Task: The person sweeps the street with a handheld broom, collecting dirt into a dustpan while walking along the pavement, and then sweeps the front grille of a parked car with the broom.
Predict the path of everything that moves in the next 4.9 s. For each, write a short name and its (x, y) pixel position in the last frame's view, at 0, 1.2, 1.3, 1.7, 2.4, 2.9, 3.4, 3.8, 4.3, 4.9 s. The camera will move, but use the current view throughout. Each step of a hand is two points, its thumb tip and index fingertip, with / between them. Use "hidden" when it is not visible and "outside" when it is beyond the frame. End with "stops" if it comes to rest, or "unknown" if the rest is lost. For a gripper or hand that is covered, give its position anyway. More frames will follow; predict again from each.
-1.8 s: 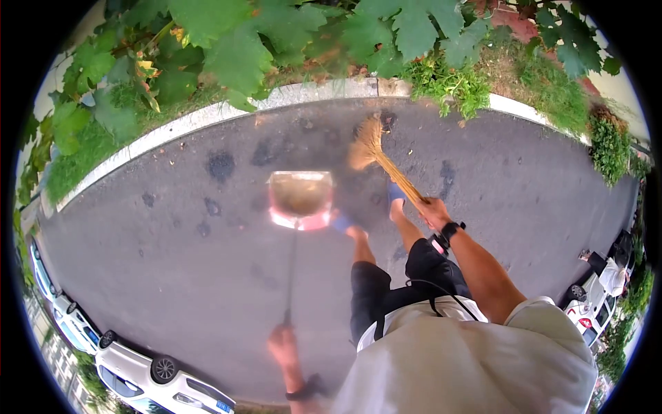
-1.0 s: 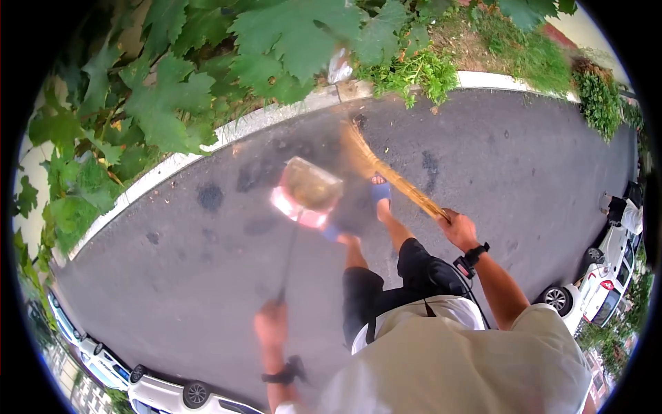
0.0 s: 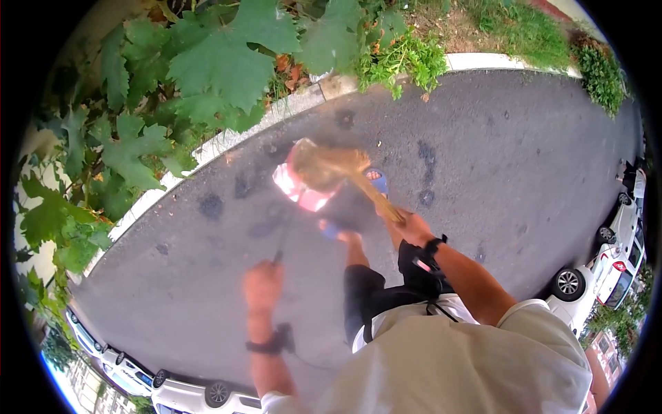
straw hand broom: (357, 178) (349, 185) (356, 191) (410, 162) (367, 162) (339, 204) (340, 166) (328, 213) (317, 206) (431, 162)
red and white long-handled dustpan: (308, 177) (308, 181) (307, 181) (309, 185) (293, 197) (257, 250) (271, 222) (267, 226) (272, 223) (284, 214)
left hand: (276, 264)/(270, 273) (276, 264)/(270, 272) (277, 265)/(271, 273) (281, 276)/(274, 283) (282, 277)/(278, 277) (274, 290)/(273, 292) (275, 297)/(273, 302) (268, 302)/(267, 309) stops
right hand: (395, 221)/(394, 209) (388, 226)/(386, 214) (403, 241)/(400, 226) (420, 204)/(418, 201) (398, 209)/(398, 203) (372, 231)/(370, 223) (361, 199)/(364, 194) (377, 250)/(373, 238) (352, 229)/(353, 223) (445, 197)/(443, 197)

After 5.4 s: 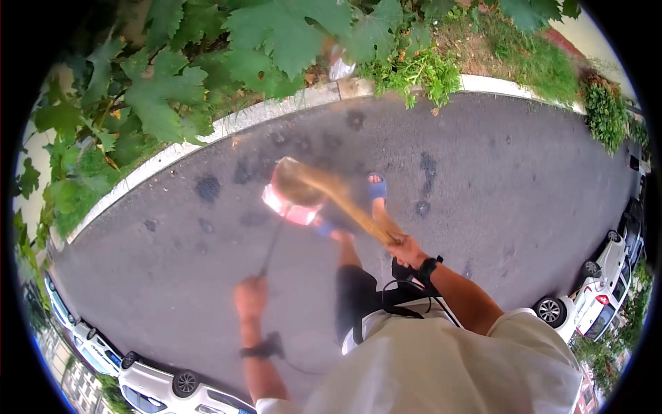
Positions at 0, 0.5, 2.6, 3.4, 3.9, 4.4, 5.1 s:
straw hand broom: (343, 201) (373, 193) (441, 310) (414, 342) (382, 326) (346, 305) (184, 267)
red and white long-handled dustpan: (295, 193) (291, 198) (329, 349) (281, 385) (239, 372) (208, 358) (177, 334)
left hand: (259, 278)/(256, 287) (262, 279)/(258, 284) (318, 366)/(313, 357) (271, 382)/(269, 377) unknown
right hand: (387, 245)/(385, 238) (409, 239)/(405, 230) (432, 331)/(432, 328) (401, 354)/(402, 355) unknown

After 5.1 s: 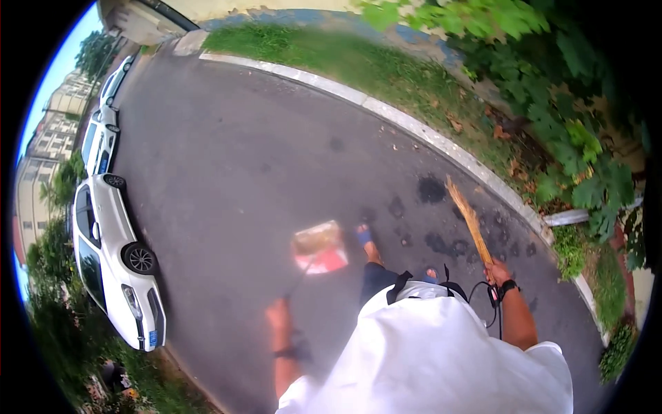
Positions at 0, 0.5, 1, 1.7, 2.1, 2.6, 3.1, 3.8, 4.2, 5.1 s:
straw hand broom: (474, 228) (443, 224) (422, 159) (362, 114) (375, 113) (359, 103) (344, 102) (347, 100) (336, 105) (326, 90)
red and white long-handled dustpan: (319, 248) (296, 168) (318, 100) (338, 84) (334, 80) (330, 78) (320, 83) (319, 82) (317, 82) (280, 104)
left hand: (284, 301)/(287, 305) (259, 210)/(260, 219) (275, 125)/(270, 132) (305, 89)/(298, 92) (307, 90)/(300, 95) (299, 91)/(292, 98) (294, 98)/(289, 104) (293, 97)/(289, 104) (292, 97)/(288, 105) (236, 128)/(233, 135)
right hand: (485, 264)/(484, 264) (451, 250)/(451, 259) (426, 182)/(424, 188) (359, 129)/(357, 131) (365, 130)/(366, 131) (357, 120)/(360, 119) (348, 116)/(350, 119) (349, 112)/(351, 114) (341, 120)/(344, 122) (332, 101)/(336, 103)

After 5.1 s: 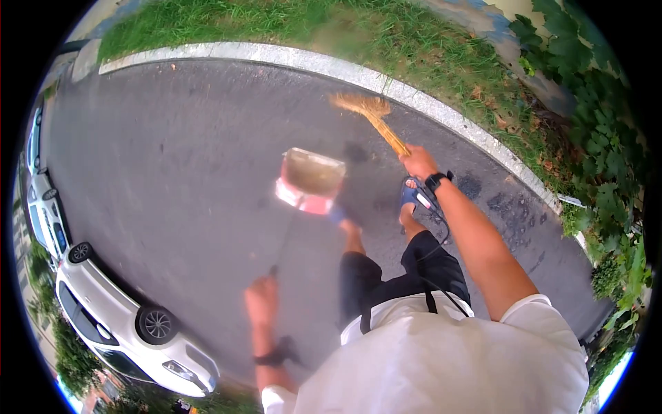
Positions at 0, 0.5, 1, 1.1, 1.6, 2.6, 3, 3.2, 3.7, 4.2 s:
straw hand broom: (376, 122) (318, 196) (308, 192) (299, 203) (346, 185) (198, 115) (163, 109) (162, 112) (124, 88) (106, 85)
red and white long-handled dustpan: (310, 182) (278, 189) (264, 196) (261, 197) (234, 220) (137, 245) (110, 212) (98, 190) (88, 134) (82, 108)
left hand: (270, 278)/(271, 289) (245, 258)/(243, 263) (240, 256)/(237, 265) (239, 257)/(237, 266) (233, 273)/(234, 276) (151, 297)/(160, 300) (116, 258)/(122, 261) (99, 242)/(103, 245) (73, 184)/(75, 189) (70, 139)/(70, 145)
right hand: (401, 155)/(402, 151) (360, 228)/(359, 221) (338, 215)/(339, 217) (339, 231)/(339, 233) (388, 231)/(391, 229) (224, 117)/(228, 122) (171, 116)/(174, 117) (167, 117)/(166, 122) (123, 100)/(122, 104) (101, 102)/(104, 103)

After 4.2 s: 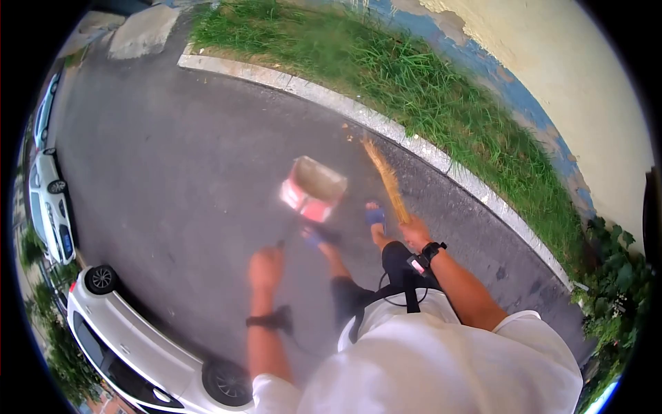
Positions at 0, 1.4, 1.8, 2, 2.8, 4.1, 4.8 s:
straw hand broom: (389, 181) (330, 163) (320, 186) (333, 178) (297, 146) (255, 203) (265, 211)
red and white long-handled dustpan: (313, 189) (279, 171) (283, 169) (279, 172) (258, 185) (222, 206) (216, 226)
left hand: (278, 249)/(272, 259) (260, 218)/(256, 228) (261, 220)/(257, 229) (260, 220)/(256, 230) (229, 247)/(230, 256) (207, 254)/(208, 261) (201, 282)/(202, 286)
right hand: (398, 220)/(399, 221) (367, 196)/(370, 190) (353, 220)/(355, 217) (362, 214)/(366, 207) (328, 175)/(333, 165) (290, 226)/(292, 229) (281, 237)/(282, 239)

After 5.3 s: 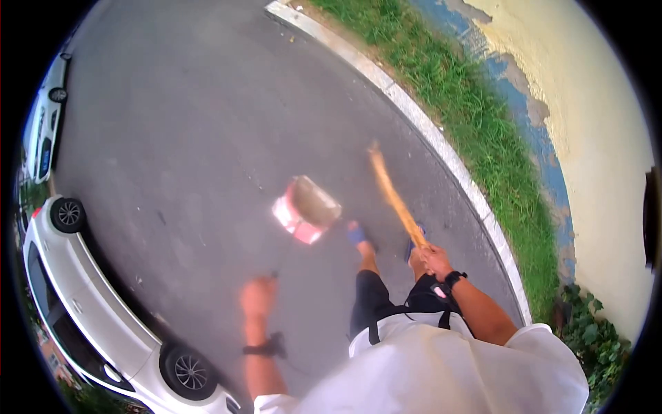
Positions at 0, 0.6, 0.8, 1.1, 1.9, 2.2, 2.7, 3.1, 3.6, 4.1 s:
straw hand broom: (395, 200) (439, 183) (401, 138) (325, 61) (282, 25) (280, 3) (260, 10) outside (243, 3) (231, 13)
red and white long-handled dustpan: (306, 210) (270, 203) (246, 177) (192, 131) (172, 19) (196, 1) outside outside outside outside
left hand: (272, 282)/(266, 288) (230, 289)/(235, 296) (204, 265)/(210, 273) (165, 206)/(169, 225) (145, 51)/(141, 63) (163, 29)/(157, 38) (181, 10)/(175, 17) (179, 13)/(173, 20) stops
right hand: (422, 247)/(420, 248) (452, 217)/(455, 221) (423, 172)/(425, 177) (369, 88)/(373, 93) (302, 37)/(304, 43) (289, 15)/(292, 19) (267, 15)/(270, 19) (269, 6)/(275, 8) (255, 6)/(262, 6) (237, 19)/(244, 21)

